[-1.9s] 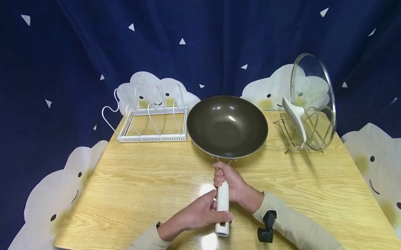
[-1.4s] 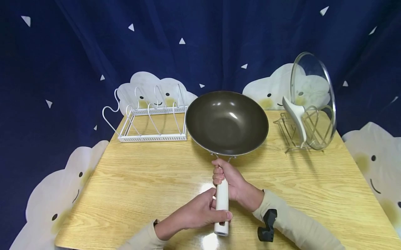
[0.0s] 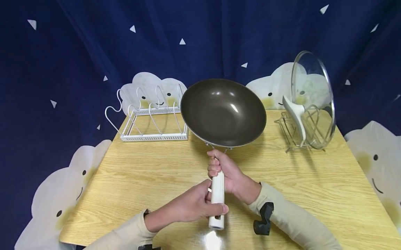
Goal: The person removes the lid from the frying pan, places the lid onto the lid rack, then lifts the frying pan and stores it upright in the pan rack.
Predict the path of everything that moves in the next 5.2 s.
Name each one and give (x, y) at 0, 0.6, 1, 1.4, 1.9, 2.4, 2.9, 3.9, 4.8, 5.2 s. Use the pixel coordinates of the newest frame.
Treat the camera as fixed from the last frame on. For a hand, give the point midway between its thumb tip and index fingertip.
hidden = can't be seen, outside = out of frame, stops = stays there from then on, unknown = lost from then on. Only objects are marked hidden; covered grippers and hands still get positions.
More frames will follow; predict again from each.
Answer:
white frying pan with dark interior: (223, 117) (221, 110) (218, 106) (214, 100) (210, 94) (207, 90) (203, 85) (193, 72) (184, 63) (178, 58)
left hand: (223, 202) (221, 198) (220, 197) (217, 193) (215, 187) (212, 183) (207, 179) (197, 168) (189, 161) (184, 158)
right hand: (213, 156) (211, 151) (209, 148) (206, 144) (204, 138) (201, 134) (196, 129) (189, 119) (181, 114) (176, 111)

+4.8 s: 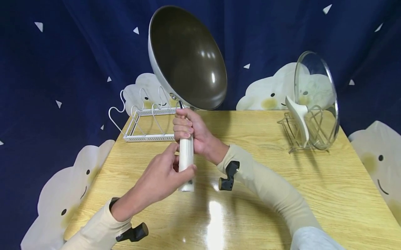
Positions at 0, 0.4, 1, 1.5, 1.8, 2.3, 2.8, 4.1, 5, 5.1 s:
white frying pan with dark interior: (187, 63) (181, 58) (172, 55) (165, 53) (163, 54) (159, 52) (152, 53) (149, 60) (154, 71) (155, 72)
left hand: (191, 161) (187, 158) (180, 158) (176, 158) (174, 160) (170, 158) (165, 157) (160, 160) (163, 163) (164, 163)
right hand: (184, 114) (179, 112) (172, 110) (167, 110) (166, 110) (163, 110) (158, 109) (154, 113) (158, 119) (158, 119)

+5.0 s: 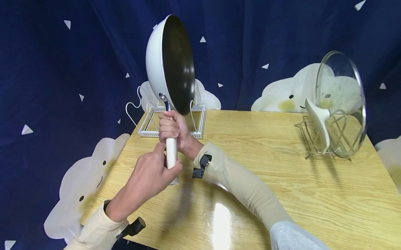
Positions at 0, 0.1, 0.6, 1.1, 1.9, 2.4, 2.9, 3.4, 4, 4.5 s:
white frying pan with dark interior: (170, 69) (171, 70) (171, 74) (174, 78) (175, 81) (177, 83) (178, 85) (179, 88) (179, 90) (180, 92)
left hand: (175, 160) (176, 160) (177, 161) (179, 162) (182, 161) (183, 161) (184, 164) stops
right hand: (172, 116) (172, 117) (173, 119) (175, 121) (178, 123) (179, 124) (180, 126) (181, 127) (182, 129) (183, 131)

